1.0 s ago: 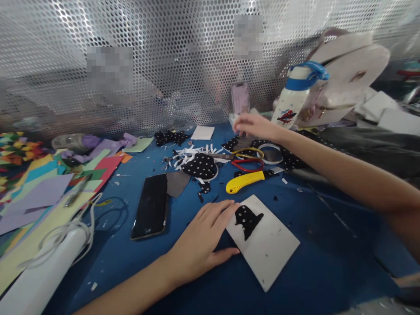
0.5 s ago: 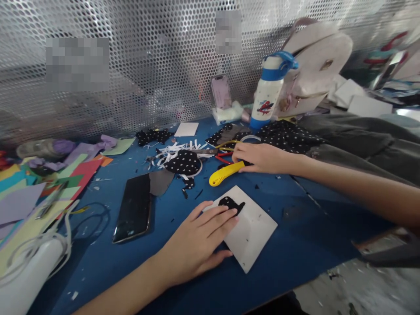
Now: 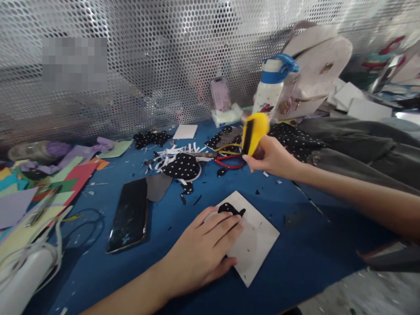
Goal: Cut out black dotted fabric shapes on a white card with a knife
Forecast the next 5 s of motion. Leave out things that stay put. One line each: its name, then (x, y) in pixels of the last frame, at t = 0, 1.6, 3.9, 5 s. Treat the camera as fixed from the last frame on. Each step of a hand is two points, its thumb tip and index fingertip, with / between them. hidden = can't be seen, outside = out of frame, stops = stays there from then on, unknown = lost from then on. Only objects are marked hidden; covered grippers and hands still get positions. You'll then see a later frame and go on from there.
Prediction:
yellow and black utility knife: (253, 140) (264, 178) (228, 185) (233, 187)
left hand: (239, 263)/(246, 229) (228, 236)/(234, 212) (242, 198)/(237, 181) (243, 201)/(240, 183)
right hand: (241, 159)/(244, 151) (233, 189)/(248, 196) (223, 98)/(226, 97) unknown

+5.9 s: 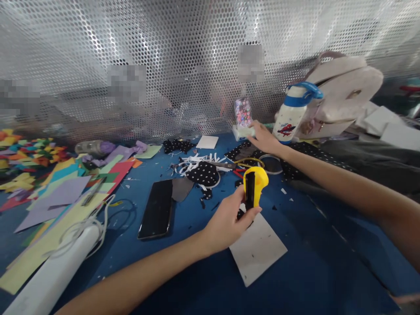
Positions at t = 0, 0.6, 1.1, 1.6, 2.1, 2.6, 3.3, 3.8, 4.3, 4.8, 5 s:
right hand: (248, 137)/(247, 126) (244, 133)/(246, 122) (246, 128)/(249, 116) (244, 129)/(247, 117) (249, 147)/(240, 138) (243, 135)/(240, 121) (247, 131)/(246, 120) (241, 129)/(242, 116) (244, 133)/(241, 122) (247, 131)/(246, 116) (245, 128)/(244, 114)

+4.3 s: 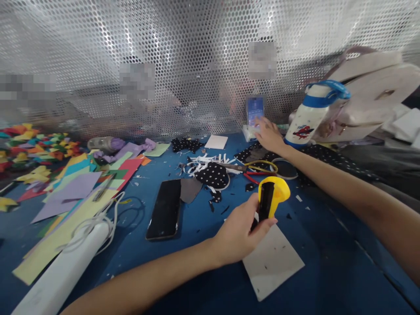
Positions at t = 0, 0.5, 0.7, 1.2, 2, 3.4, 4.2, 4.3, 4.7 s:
yellow and black utility knife: (270, 199) (272, 201) (271, 200) (271, 199) (271, 198) (273, 200) (281, 213) (285, 216) (286, 210)
left hand: (276, 221)/(273, 206) (278, 223)/(275, 206) (277, 223)/(275, 206) (276, 222)/(273, 206) (276, 221)/(273, 206) (277, 223)/(274, 207) (284, 231)/(281, 222) (284, 232)/(283, 218) (251, 246)/(261, 235)
right hand: (256, 133)/(253, 122) (259, 131)/(259, 116) (257, 128)/(257, 113) (255, 128)/(257, 116) (257, 130)/(255, 114) (259, 131)/(257, 114) (304, 235)/(268, 203) (291, 240)/(264, 211) (272, 229)/(268, 218)

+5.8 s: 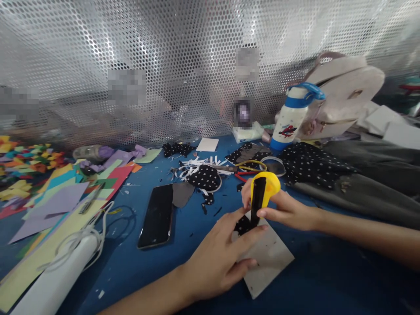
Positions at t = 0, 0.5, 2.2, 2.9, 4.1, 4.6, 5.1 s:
yellow and black utility knife: (261, 195) (247, 197) (247, 197) (248, 198) stops
left hand: (253, 261)/(267, 230) (254, 249)/(265, 218) (254, 250)/(265, 217) stops
right hand: (256, 217)/(248, 210) (244, 147)/(243, 137) (243, 142)/(243, 134) (245, 133)/(247, 126) (246, 119)/(249, 117) (236, 123)/(249, 112) (240, 118)/(248, 112)

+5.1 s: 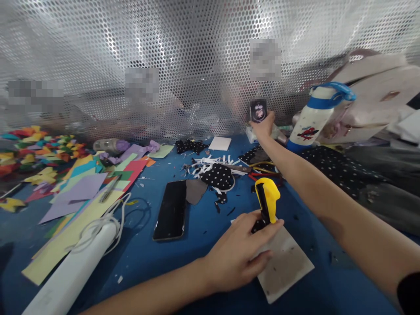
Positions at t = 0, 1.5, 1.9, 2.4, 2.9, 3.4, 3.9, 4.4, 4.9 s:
yellow and black utility knife: (268, 201) (360, 233) (338, 214) (330, 214) (332, 230) (338, 227) (332, 226) (325, 205) (332, 213)
left hand: (272, 256)/(285, 223) (266, 258)/(271, 242) (272, 266)/(269, 250) (272, 267)/(271, 248) (266, 263)/(275, 241) (263, 261)/(273, 244) (267, 267)/(275, 247) (271, 269)/(276, 246) (268, 263)/(275, 245)
right hand: (256, 117)/(264, 112) (285, 230)/(291, 226) (287, 224)/(291, 222) (284, 224)/(288, 223) (287, 231)/(290, 227) (286, 228)/(288, 226) (293, 230)/(295, 226) (291, 223)/(291, 217) (287, 227)/(289, 221)

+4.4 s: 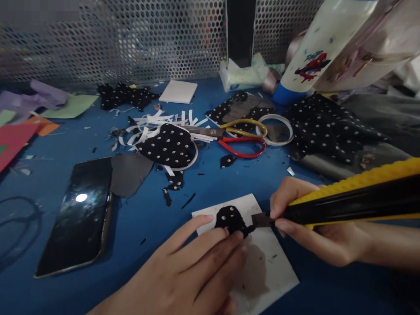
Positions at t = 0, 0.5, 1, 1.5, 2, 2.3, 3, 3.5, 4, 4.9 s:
yellow and black utility knife: (341, 200) (347, 211) (343, 230) (339, 214) (338, 211) (338, 212) (337, 227) (357, 279) (365, 243) (371, 259)
left hand: (239, 296)/(247, 255) (235, 286)/(247, 254) (237, 291)/(246, 252) (238, 294)/(247, 254) (239, 295)/(247, 254) (239, 297)/(247, 255) (238, 293)/(247, 251) (235, 290)/(248, 256) (230, 282)/(246, 253) (232, 285)/(247, 252)
right hand: (274, 224)/(276, 217) (267, 230)/(270, 220) (272, 236)/(280, 230) (267, 231)/(274, 225) (271, 229)/(275, 219) (269, 228)/(275, 220) (269, 233)/(275, 226) (276, 261)/(284, 259) (276, 244)/(282, 237) (282, 249)/(287, 246)

